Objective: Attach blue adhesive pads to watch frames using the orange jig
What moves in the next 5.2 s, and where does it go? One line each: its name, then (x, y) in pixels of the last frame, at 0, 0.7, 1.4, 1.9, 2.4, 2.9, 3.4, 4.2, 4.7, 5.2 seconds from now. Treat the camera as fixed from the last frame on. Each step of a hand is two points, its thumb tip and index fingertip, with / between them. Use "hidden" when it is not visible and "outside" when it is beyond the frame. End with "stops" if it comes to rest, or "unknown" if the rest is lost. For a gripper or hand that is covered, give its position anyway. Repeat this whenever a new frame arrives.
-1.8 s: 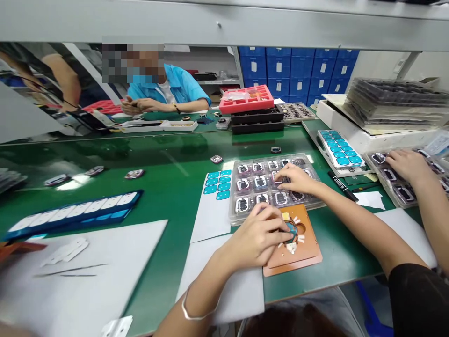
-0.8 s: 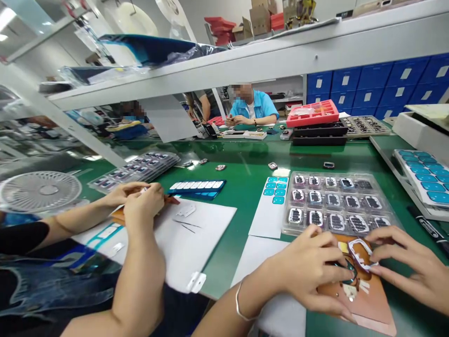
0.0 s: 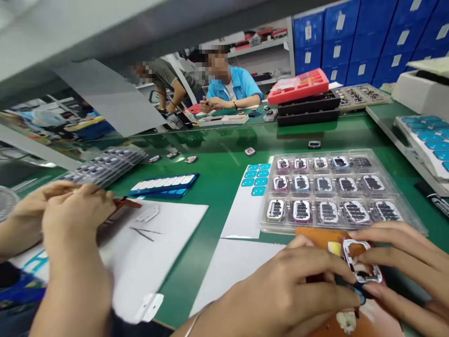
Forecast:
purple watch frame with white insert: (361, 261) hidden hidden hidden hidden hidden hidden (352, 142) (329, 145) (329, 145)
blue adhesive pad: (356, 295) (345, 298) (344, 295) (355, 300) (346, 296) (345, 284) (343, 278) hidden hidden hidden
left hand: (342, 311)/(367, 310) (328, 275)/(357, 312) outside/(353, 294) (347, 293)/(355, 294) outside/(352, 294) (352, 306)/(332, 266) (348, 310)/(332, 261) (266, 186)/(256, 186) (270, 185)/(257, 187) (266, 189)/(254, 189)
right hand: (370, 286)/(351, 263) (382, 276)/(369, 254) (380, 280)/(374, 260) (379, 278)/(372, 258) (380, 280)/(369, 257) (368, 311)/(363, 281) (352, 308)/(358, 293) (351, 143)/(353, 141) (375, 182)/(374, 185) (305, 217)/(300, 219)

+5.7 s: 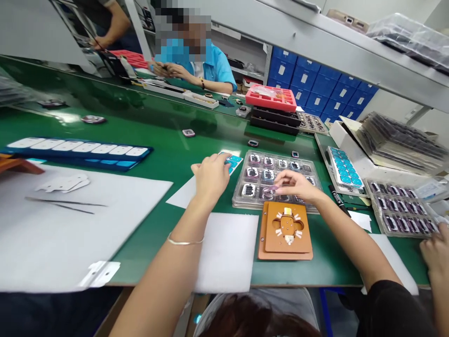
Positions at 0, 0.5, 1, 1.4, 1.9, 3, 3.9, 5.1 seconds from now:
purple watch frame with white insert: (273, 190) (302, 205) (298, 213) (294, 221) (287, 225) (303, 213) (304, 155) (291, 153)
blue adhesive pad: hidden (292, 228) (289, 228) (287, 224) (288, 224) (303, 212) hidden hidden
left hand: (228, 167)/(232, 158) (281, 222)/(295, 235) (281, 225)/(289, 235) (272, 210)/(283, 217) (287, 236)/(285, 215) (266, 186)/(265, 171) (224, 169)/(215, 166) (231, 173)/(224, 168)
right hand: (274, 195)/(274, 187) (310, 213)/(308, 205) (303, 224)/(302, 214) (299, 230)/(297, 220) (292, 236)/(290, 226) (304, 229)/(304, 205) (302, 158)/(301, 152) (293, 191)/(292, 182)

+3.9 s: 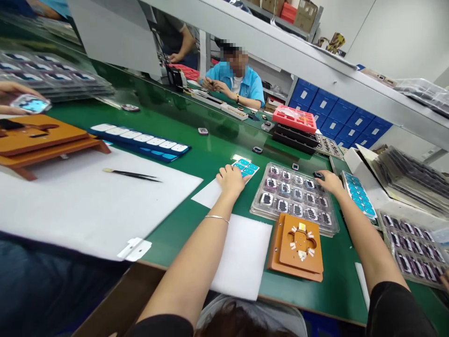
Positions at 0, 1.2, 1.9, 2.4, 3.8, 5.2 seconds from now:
blue watch frame with white insert: hidden (307, 201) (324, 222) hidden (318, 235) (322, 235)
white backing sheet of blue pads: (226, 183) (229, 185) (229, 185) (237, 185) stops
blue adhesive pad: hidden hidden hidden hidden (304, 238) (315, 238)
left hand: (247, 175)/(238, 172) (252, 181)/(245, 175) (249, 179)/(248, 168) (297, 225)/(304, 230) (299, 230)/(304, 233) (306, 248)/(314, 216)
right hand: (317, 178)/(317, 172) (311, 208)/(310, 199) (329, 231)/(329, 223) unknown

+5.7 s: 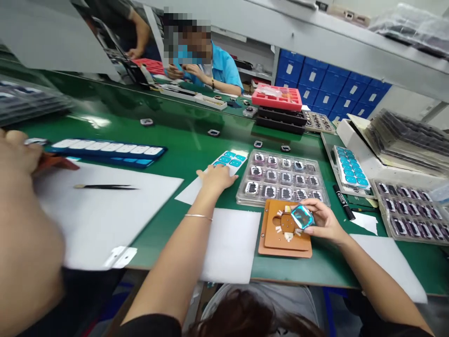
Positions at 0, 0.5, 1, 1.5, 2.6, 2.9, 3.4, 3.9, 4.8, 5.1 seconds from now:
blue watch frame with white insert: (302, 216) (304, 164) (303, 149) stops
blue watch frame with white insert: hidden hidden (299, 165) (300, 165) (312, 195) (304, 206) (299, 205) (299, 206) (287, 221) (294, 221)
white backing sheet of blue pads: (212, 178) (205, 177) (203, 177) (202, 181) (205, 177) stops
blue adhesive pad: (302, 216) (308, 166) hidden hidden hidden hidden hidden hidden hidden hidden
left hand: (236, 172)/(230, 170) (232, 160)/(230, 159) (232, 161)/(230, 159) (232, 164)/(230, 160) (291, 217)/(295, 226) (279, 216)/(286, 228) (275, 218)/(286, 233) (276, 217)/(288, 232) (287, 234)/(284, 216) (296, 240)/(301, 214)
right hand: (303, 232)/(300, 205) (307, 173)/(305, 160) (315, 155)/(316, 148) (299, 169)/(295, 166) (317, 203)/(317, 192) (306, 213)/(304, 207) (305, 212)/(305, 207) (303, 215)/(303, 208) (289, 235)/(291, 229) (291, 237)/(297, 217)

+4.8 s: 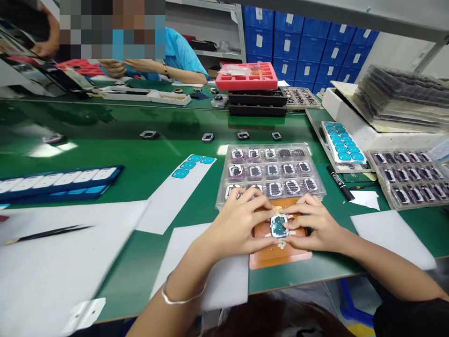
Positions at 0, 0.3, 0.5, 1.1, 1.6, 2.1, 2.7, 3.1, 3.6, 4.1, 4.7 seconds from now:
blue watch frame with white insert: (279, 226) (285, 226) (288, 228) (291, 223) (294, 229) (285, 211) (300, 127) (291, 130) (285, 143) stops
white backing sheet of blue pads: (176, 193) (176, 193) (176, 193) (176, 193) (176, 193) (176, 193) (170, 194) (173, 200) (176, 204) (180, 204) (180, 204)
blue adhesive pad: (279, 226) (283, 226) (288, 227) (291, 221) (294, 228) (288, 208) hidden hidden hidden hidden hidden
left hand: (281, 241)/(275, 219) (291, 247)/(293, 214) (294, 255)/(302, 210) (293, 241)/(291, 209) (295, 245)/(296, 216) (285, 218)/(280, 199) (203, 176)/(194, 171) (199, 174)/(181, 170) (199, 177)/(186, 172) (202, 177)/(194, 177) (202, 179)/(192, 177)
right hand: (284, 240)/(285, 232) (286, 243)/(289, 220) (290, 250)/(294, 214) (296, 242)/(294, 212) (298, 248)/(300, 218) (295, 219)/(290, 201) (294, 131)/(296, 127) (291, 132)/(291, 131) (310, 179)/(309, 181) (308, 183)/(306, 185) (306, 186)/(304, 187)

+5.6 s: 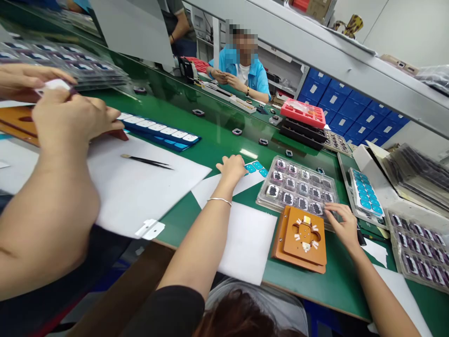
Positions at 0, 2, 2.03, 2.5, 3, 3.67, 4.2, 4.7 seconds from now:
pale green watch frame with white insert: (328, 212) (330, 221) (330, 221) hidden hidden (325, 240) (328, 242) (316, 230)
left hand: (247, 171)/(245, 167) (301, 230)/(313, 241) (302, 234)/(312, 245) (310, 251)/(318, 250) (308, 250)/(301, 242) (326, 250)/(337, 230) (328, 241)/(336, 234) (305, 208)/(306, 209)
right hand: (326, 210)/(323, 211) (331, 232)/(330, 230) unknown

